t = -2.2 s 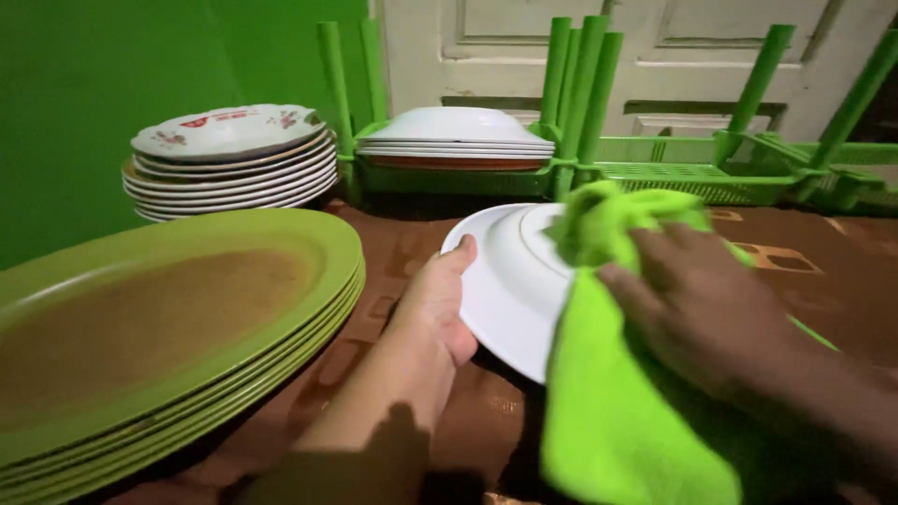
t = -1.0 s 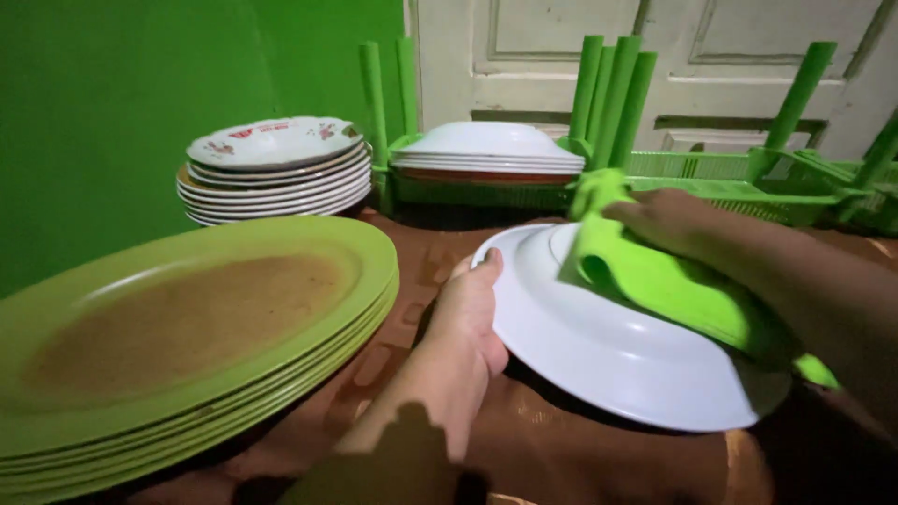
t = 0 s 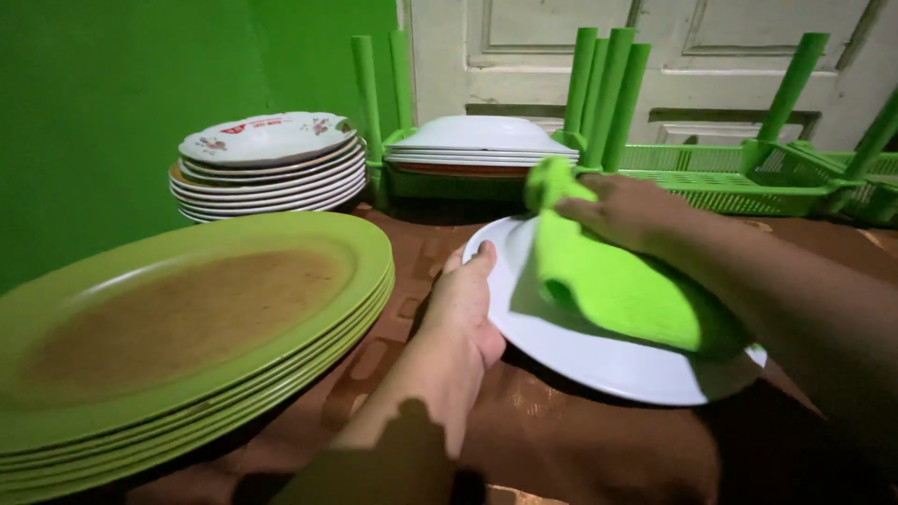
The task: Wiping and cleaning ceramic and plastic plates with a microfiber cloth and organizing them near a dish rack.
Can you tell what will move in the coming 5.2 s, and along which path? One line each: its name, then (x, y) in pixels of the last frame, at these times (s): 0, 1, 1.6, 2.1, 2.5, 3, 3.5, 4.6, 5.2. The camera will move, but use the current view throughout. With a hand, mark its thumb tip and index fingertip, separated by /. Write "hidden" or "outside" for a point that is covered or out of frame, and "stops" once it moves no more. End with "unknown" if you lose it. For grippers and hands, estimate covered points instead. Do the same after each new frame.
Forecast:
white round ceramic plate: (606, 323) (529, 302) (622, 315) (606, 308) (593, 302) (635, 336) (548, 219) (643, 370) (564, 265)
bright green microfiber cloth: (617, 274) (667, 352) (745, 333) (597, 334) (701, 328) (625, 271) (670, 346) (591, 283) (710, 371)
left hand: (483, 245)/(488, 240) (488, 241)/(511, 244) (484, 244)/(501, 243) (455, 228)/(511, 235) (494, 238)/(494, 236) (460, 227)/(497, 247) (440, 228)/(508, 235) (466, 210)/(499, 238) (452, 220)/(506, 235)
right hand: (555, 208)/(576, 184) (587, 292)/(594, 241) (702, 243)/(726, 243) (493, 282)/(508, 237) (657, 254)/(682, 217) (559, 208)/(570, 196) (550, 335)/(561, 248) (517, 220)/(530, 185) (612, 352)/(633, 275)

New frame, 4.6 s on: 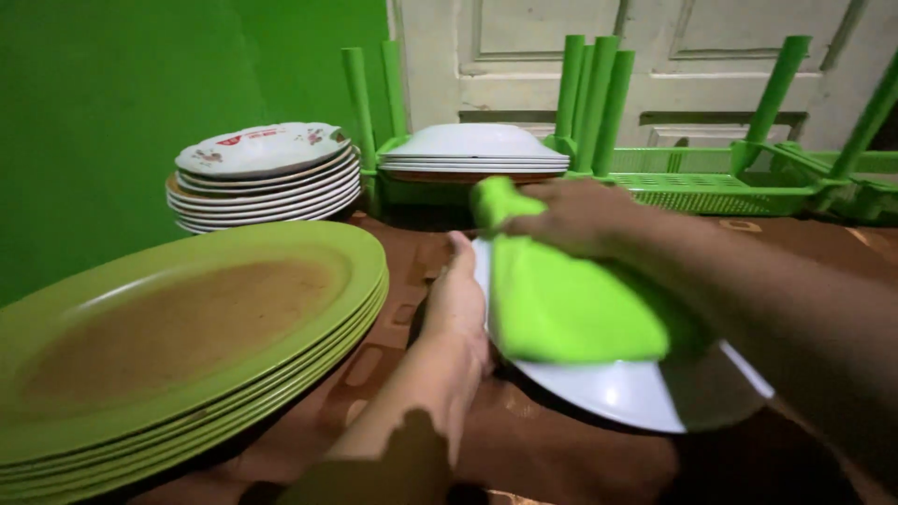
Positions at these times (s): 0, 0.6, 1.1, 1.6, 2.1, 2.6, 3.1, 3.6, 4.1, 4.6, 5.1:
white round ceramic plate: (624, 372) (547, 271) (628, 333) (661, 262) (610, 256) (602, 303) (608, 309) (639, 336) (664, 378) (654, 379) (645, 339)
bright green microfiber cloth: (575, 288) (686, 371) (664, 273) (854, 224) (755, 269) (713, 355) (687, 311) (638, 293) (648, 285) (638, 279) (710, 297)
left hand: (449, 221)/(484, 247) (437, 231)/(491, 243) (464, 235)/(497, 261) (429, 230)/(481, 236) (437, 220)/(505, 238) (479, 237)/(515, 250) (516, 276)/(504, 254) (500, 242)/(518, 255) (519, 288)/(523, 264) (510, 256)/(527, 257) (507, 263)/(522, 258)
right hand: (500, 229)/(514, 194) (593, 355)/(613, 279) (610, 211)/(624, 218) (813, 167)/(818, 113) (814, 286)/(791, 165) (616, 318)/(598, 257) (597, 281)/(613, 224) (543, 271)/(561, 184) (566, 284)/(575, 212) (578, 279)/(566, 219) (636, 261)/(663, 215)

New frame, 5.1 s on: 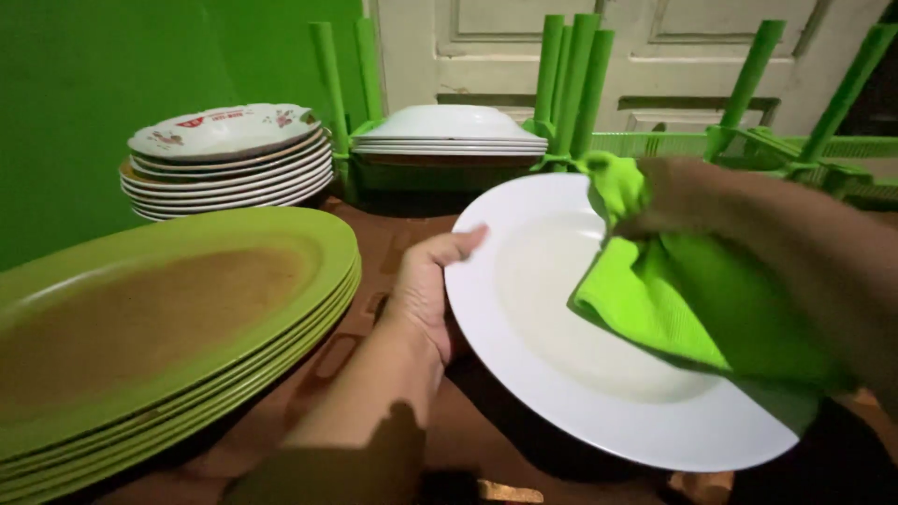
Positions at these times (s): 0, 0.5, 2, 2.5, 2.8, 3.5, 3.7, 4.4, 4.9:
white round ceramic plate: (617, 323) (613, 324) (631, 252) (602, 214) (591, 289) (575, 294) (532, 302) (589, 291) (494, 157)
bright green microfiber cloth: (681, 281) (657, 275) (869, 308) (779, 217) (809, 255) (707, 298) (683, 315) (769, 334) (765, 346)
left hand: (481, 249)/(496, 244) (468, 262)/(484, 253) (480, 256)/(459, 231) (400, 182)/(453, 188) (443, 253)/(464, 243) (430, 260)/(453, 265) (444, 267)/(466, 266) (422, 252)/(445, 247) (293, 133)/(328, 134)
right hand: (610, 246)/(637, 201) (590, 249)/(602, 183) (872, 197)/(818, 224) (804, 280)/(791, 227) (792, 212)/(786, 143) (594, 217)/(604, 206) (562, 276)/(577, 240) (708, 240)/(696, 231) (688, 247)/(692, 242)

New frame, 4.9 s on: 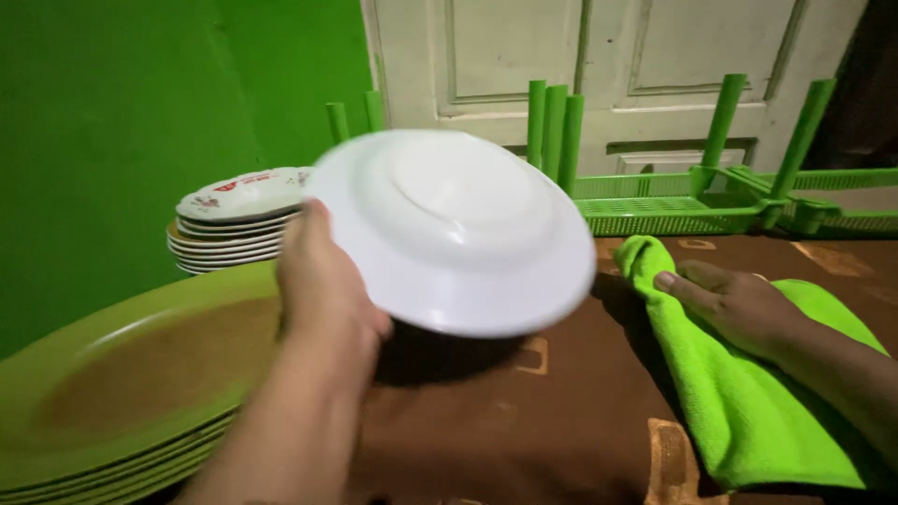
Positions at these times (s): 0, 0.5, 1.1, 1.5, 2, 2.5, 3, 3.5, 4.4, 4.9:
white round ceramic plate: (449, 231) (429, 123) (466, 151) (470, 155) (448, 176) stops
bright green microfiber cloth: (751, 376) (759, 378) (754, 382) (749, 377) (751, 380) (757, 378) (759, 377) (762, 377) (828, 308) (618, 360)
green oval plastic platter: (166, 368) (166, 368) (166, 368) (166, 368) (166, 368) (166, 368) (182, 363) (312, 311) (578, 304) (495, 306)
left hand: (307, 207)/(336, 202) (338, 103)/(357, 104) (385, 120)/(384, 127) (413, 145)/(429, 152) (410, 164)/(417, 171) (392, 314)/(351, 296) (400, 300)/(380, 299) (456, 309)/(476, 276) (705, 406)/(710, 358) (431, 295)/(425, 249)
right hand: (667, 283)/(676, 278) (661, 284)/(670, 281) (655, 283)/(665, 280) (654, 283)/(663, 280) (656, 283)/(666, 290) (666, 289)/(671, 287) (668, 291)/(671, 285) (674, 288)/(673, 283) (863, 224)/(851, 229) (526, 322)/(530, 282)

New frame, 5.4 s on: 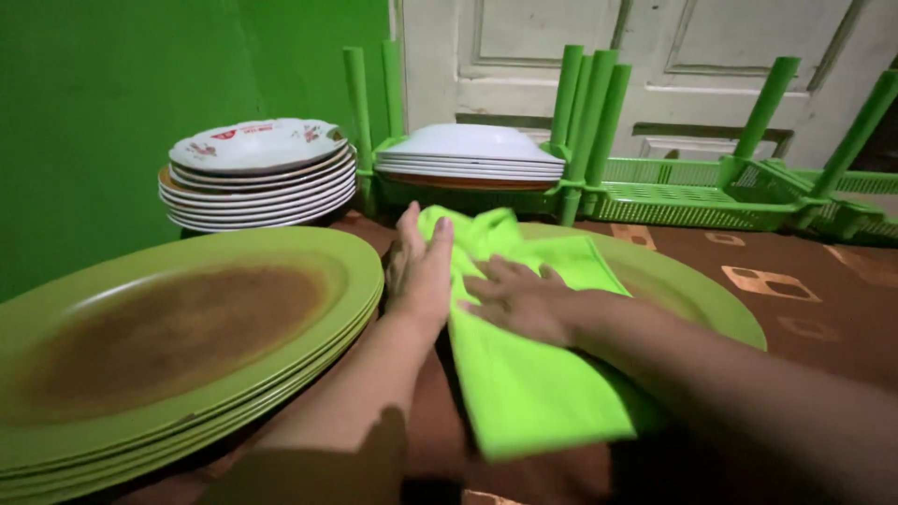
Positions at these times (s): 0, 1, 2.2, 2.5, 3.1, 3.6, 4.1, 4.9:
bright green microfiber cloth: (540, 334) (697, 367) (537, 354) (664, 347) (668, 359) (534, 364) (600, 320) (548, 370)
green oval plastic platter: (603, 292) (562, 301) (599, 290) (555, 294) (554, 294) (601, 297) (574, 302) (608, 308)
left hand: (442, 219)/(412, 205) (423, 268)/(427, 228) (417, 223)/(402, 215) (419, 266)/(411, 222) (415, 265)/(414, 225) (426, 228)/(413, 220) (422, 267)/(426, 235) (434, 223)/(431, 248)
right hand: (473, 309)/(471, 277) (616, 328)/(592, 270) (475, 317)/(474, 281) (608, 319)/(588, 271) (587, 319)/(590, 274) (472, 315)/(479, 270) (527, 301)/(533, 258) (481, 327)/(492, 276)

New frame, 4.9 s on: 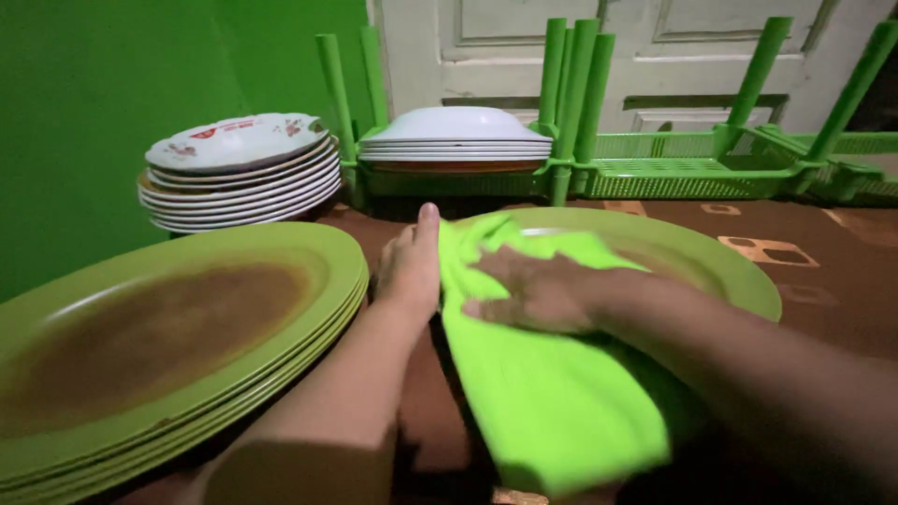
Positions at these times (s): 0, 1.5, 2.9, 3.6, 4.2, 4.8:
bright green microfiber cloth: (554, 344) (598, 358) (608, 363) (577, 365) (567, 356) (536, 307)
green oval plastic platter: (610, 276) (588, 265) (590, 275) (602, 277) stops
left hand: (430, 205)/(429, 232) (421, 232)/(423, 230) (419, 247)/(422, 231) (419, 220)/(425, 240) (418, 240)/(427, 238) (411, 215)/(423, 238)
right hand: (483, 306)/(492, 255) (530, 327)/(529, 274) (531, 321)/(529, 273) (515, 341)/(515, 286) (499, 336)/(499, 278) (473, 288)/(484, 233)

